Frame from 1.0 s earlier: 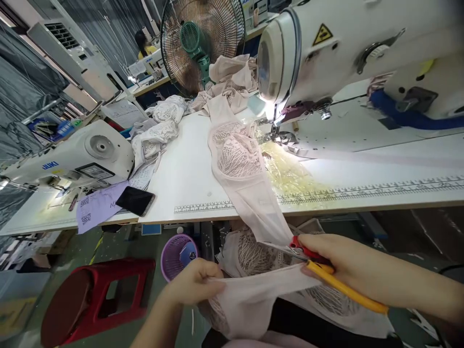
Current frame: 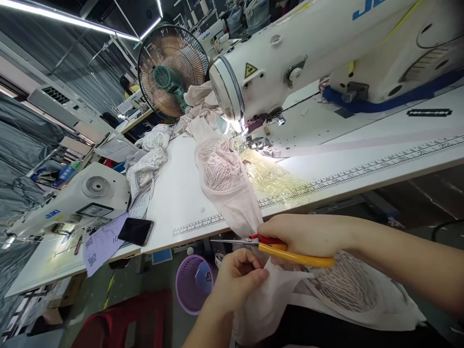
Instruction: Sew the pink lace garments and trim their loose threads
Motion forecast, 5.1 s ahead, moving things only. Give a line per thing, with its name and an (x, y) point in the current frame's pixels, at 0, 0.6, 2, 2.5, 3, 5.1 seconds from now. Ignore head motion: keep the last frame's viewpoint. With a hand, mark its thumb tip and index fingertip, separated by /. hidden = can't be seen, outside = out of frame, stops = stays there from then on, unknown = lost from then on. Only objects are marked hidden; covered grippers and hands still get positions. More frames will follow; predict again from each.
red and yellow scissors: (267, 246) (262, 247) hidden hidden (306, 280) hidden
pink lace bra half: (304, 285) (307, 285) (268, 299) (266, 304) (271, 304) (296, 305)
left hand: (271, 272)/(256, 272) (276, 268)/(259, 271) (259, 268)/(254, 275) (268, 267)/(258, 277) (275, 275)/(269, 285) (290, 295)/(284, 291)

